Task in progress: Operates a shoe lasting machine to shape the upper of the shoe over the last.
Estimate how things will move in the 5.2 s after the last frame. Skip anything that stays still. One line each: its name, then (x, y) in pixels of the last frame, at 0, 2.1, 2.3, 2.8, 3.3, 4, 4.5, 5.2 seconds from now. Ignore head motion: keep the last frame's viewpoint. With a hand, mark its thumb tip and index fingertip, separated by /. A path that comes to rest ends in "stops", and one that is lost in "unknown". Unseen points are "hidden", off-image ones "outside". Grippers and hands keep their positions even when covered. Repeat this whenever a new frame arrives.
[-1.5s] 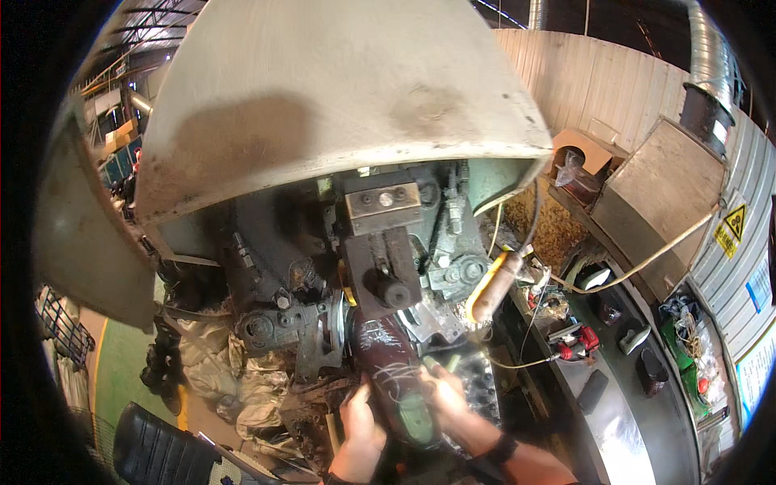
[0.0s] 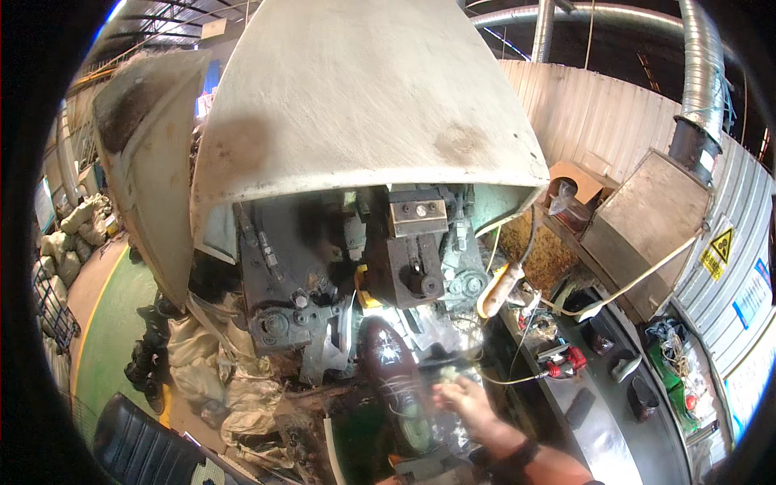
burgundy leather shoe upper: (641, 396) (641, 396) (641, 396) (637, 444) (622, 444) (637, 481) (628, 475) (611, 464)
green shoe last with white insole: (624, 367) (624, 367) (624, 367) (624, 367) (625, 386) (640, 430) (625, 461) (610, 475)
left hand: (421, 475)/(425, 471) (623, 448)/(622, 444) (639, 427)/(644, 422) (644, 440)/(653, 433) (614, 395)/(615, 378) (619, 447)/(627, 451) (626, 451)/(624, 457) (615, 431)/(608, 433)
right hand: (443, 388)/(443, 376) outside outside outside (629, 465)/(646, 467) outside outside outside/(623, 482)

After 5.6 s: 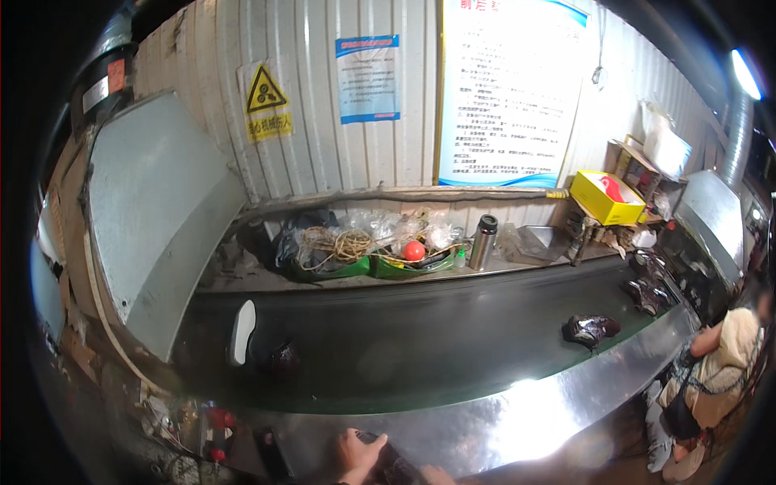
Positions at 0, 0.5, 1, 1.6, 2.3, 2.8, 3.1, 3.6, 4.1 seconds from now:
burgundy leather shoe upper: (390, 464) outside hidden hidden hidden hidden hidden hidden hidden
left hand: (380, 437)/(358, 435) (342, 442)/(332, 445) unknown
right hand: outside/(424, 474) outside/(408, 460) outside unknown

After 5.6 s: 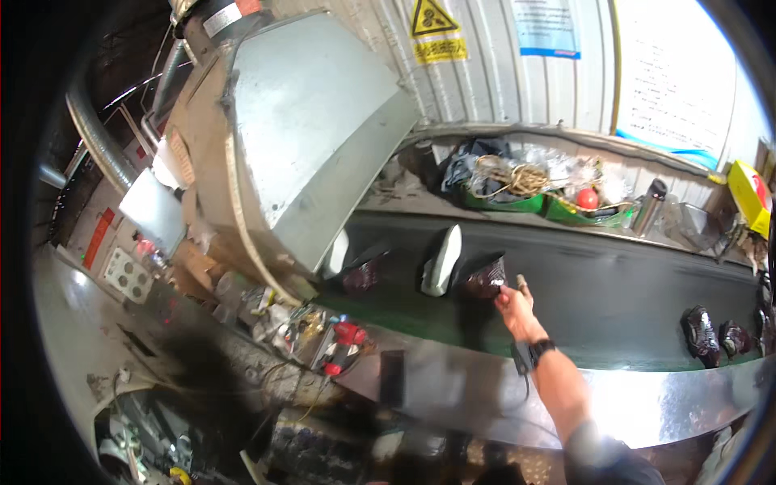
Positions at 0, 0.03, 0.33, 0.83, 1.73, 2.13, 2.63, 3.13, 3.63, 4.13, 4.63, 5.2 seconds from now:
burgundy leather shoe upper: (484, 279) (484, 283) (542, 377) (549, 439) (501, 405) (506, 390) (497, 408) (396, 482) outside outside outside outside
green shoe last with white insole: (441, 261) (441, 261) (441, 261) (456, 261) (484, 361) (474, 395) (456, 444) outside outside outside outside outside
left hand: outside/(385, 483) (389, 481)/(387, 474) (429, 374)/(429, 364) (448, 296)/(438, 266) (482, 353)/(494, 365) (488, 348)/(483, 348) (505, 386)/(485, 378) (381, 415)/(373, 416) outside outside outside outside
right hand: (509, 285)/(527, 277) (509, 288)/(525, 277) (556, 402)/(557, 387) (571, 479)/(579, 461) (518, 456)/(523, 434) (488, 442)/(522, 411) (506, 471)/(526, 440) (447, 456)/(448, 440) outside (221, 480)/(217, 475) (236, 478)/(240, 469) (234, 476)/(234, 470)

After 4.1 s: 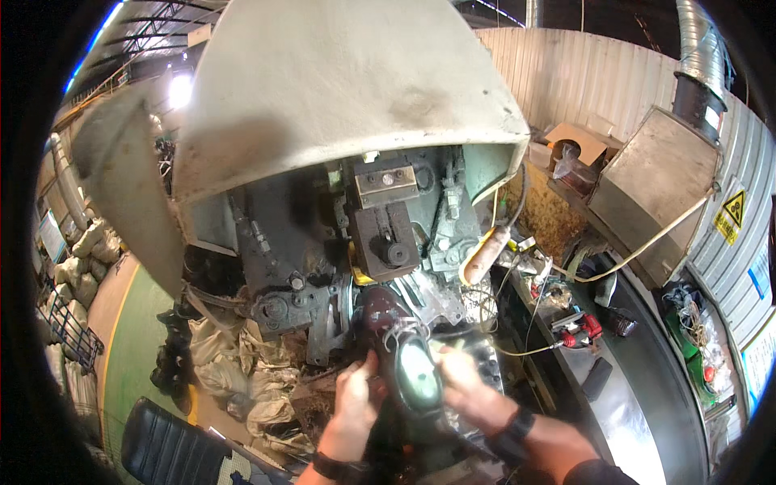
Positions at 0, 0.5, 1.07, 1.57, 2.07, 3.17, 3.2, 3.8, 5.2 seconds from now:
burgundy leather shoe upper: (395, 346) (402, 350) (410, 350) (411, 366) (411, 366) (411, 366) (411, 366) (411, 366) (403, 367)
green shoe last with white insole: (417, 373) (423, 396) (428, 399) (426, 405) (426, 405) (426, 405) (426, 405) (426, 405) (411, 399)
left hand: (373, 350)/(381, 353) (373, 372)/(384, 373) (373, 365)/(386, 367) (395, 456)/(398, 447) outside/(402, 475) (575, 457)/(576, 453) (574, 454)/(576, 450) (523, 451)/(523, 444) (349, 428)/(339, 420)
right hand: (430, 347)/(425, 338) (428, 354)/(427, 346) (431, 351)/(426, 343) (506, 369)/(502, 359) (528, 411)/(524, 400) (667, 472)/(667, 467) (675, 474)/(671, 470) (614, 415)/(615, 401) (403, 416)/(434, 358)

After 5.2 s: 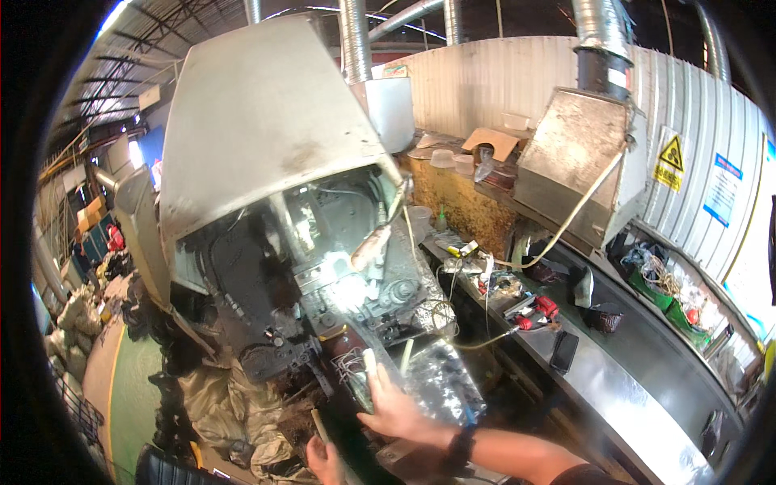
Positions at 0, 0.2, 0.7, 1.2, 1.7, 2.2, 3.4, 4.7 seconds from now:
burgundy leather shoe upper: (352, 364) (366, 353) (511, 404) (619, 383) (630, 374) (670, 395) (696, 407) (696, 407)
burgundy leather shoe upper: (600, 318) (600, 318) (600, 318) (600, 318) (600, 318) (618, 321) (632, 419) (619, 398)
green shoe last with white insole: (364, 390) (381, 379) (505, 403) (615, 387) (626, 376) (672, 389) hidden hidden
green shoe last with white insole: (583, 289) (583, 289) (583, 289) (583, 289) (583, 289) (583, 289) (638, 343) hidden
left hand: (333, 441)/(324, 436) (329, 434)/(327, 426) (432, 389)/(454, 376) (583, 350)/(593, 356) (612, 351)/(611, 357) (622, 352)/(626, 329) (607, 354)/(621, 352) (612, 373)/(607, 373)
right hand: (368, 412)/(380, 355) (381, 403)/(393, 354) (553, 414)/(525, 412) (618, 426)/(616, 401) (630, 406)/(625, 397) (670, 415)/(676, 415) (631, 444)/(634, 446) (604, 420)/(633, 413)

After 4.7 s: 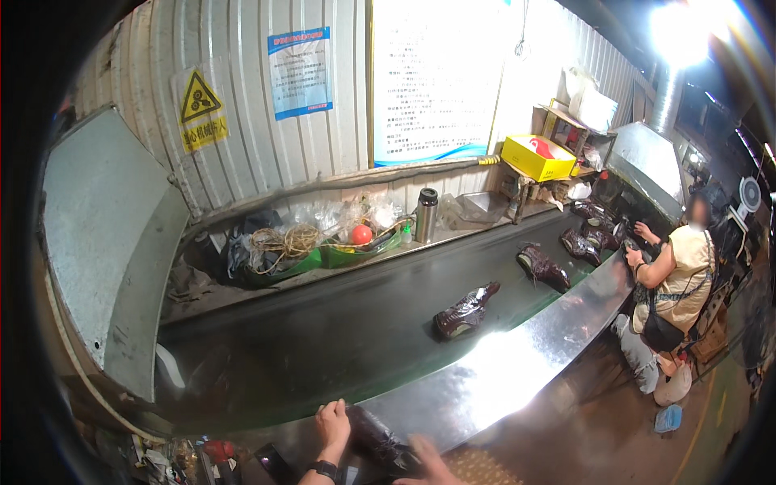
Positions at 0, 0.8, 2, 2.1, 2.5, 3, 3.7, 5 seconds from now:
burgundy leather shoe upper: (382, 443) (388, 468) hidden hidden hidden hidden hidden hidden
left hand: (344, 403)/(341, 405) (350, 435)/(338, 439) unknown
right hand: (402, 480)/(417, 439) outside/(417, 452) unknown

